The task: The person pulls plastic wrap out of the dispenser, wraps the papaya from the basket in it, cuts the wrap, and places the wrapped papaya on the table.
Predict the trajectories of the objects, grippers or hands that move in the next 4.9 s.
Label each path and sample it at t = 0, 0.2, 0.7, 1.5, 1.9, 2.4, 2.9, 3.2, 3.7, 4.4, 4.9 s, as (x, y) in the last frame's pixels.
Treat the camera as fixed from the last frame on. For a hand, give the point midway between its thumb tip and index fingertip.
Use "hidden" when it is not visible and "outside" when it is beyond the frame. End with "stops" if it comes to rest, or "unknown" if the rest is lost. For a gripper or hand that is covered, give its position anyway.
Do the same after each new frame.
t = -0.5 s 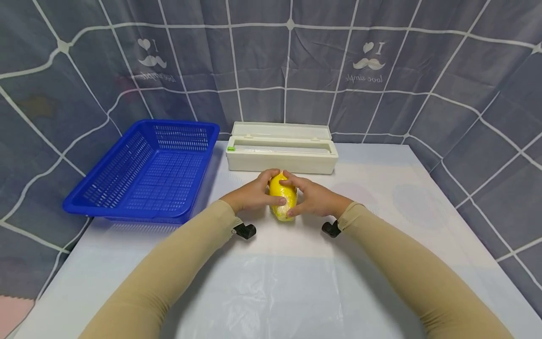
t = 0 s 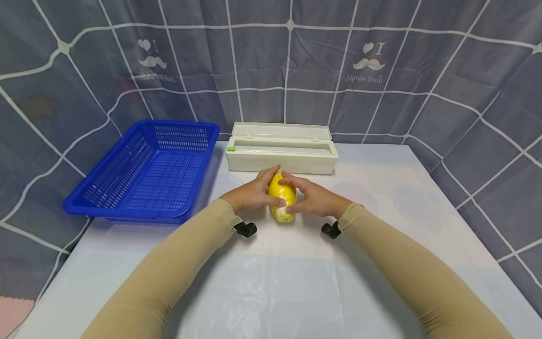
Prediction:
left hand: (281, 184) (281, 185) (281, 185) (282, 184) (282, 190) (284, 190) (284, 190) (284, 190) (281, 192) (270, 192) (277, 190)
right hand: (280, 195) (283, 191) (282, 193) (284, 191) (286, 190) (287, 189) (288, 191) (288, 192) (292, 190) (295, 205) (296, 197)

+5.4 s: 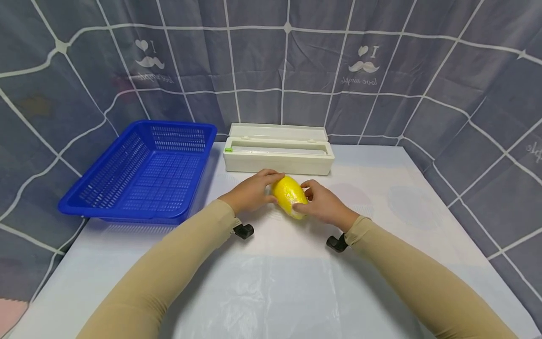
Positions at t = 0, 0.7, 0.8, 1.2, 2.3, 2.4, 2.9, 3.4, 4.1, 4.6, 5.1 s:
left hand: (279, 188) (281, 191) (280, 192) (277, 195) (277, 199) stops
right hand: (294, 197) (290, 192) (293, 191) (292, 193) (288, 198) (288, 198) (286, 199) (285, 199) (284, 201) (284, 198) (289, 200)

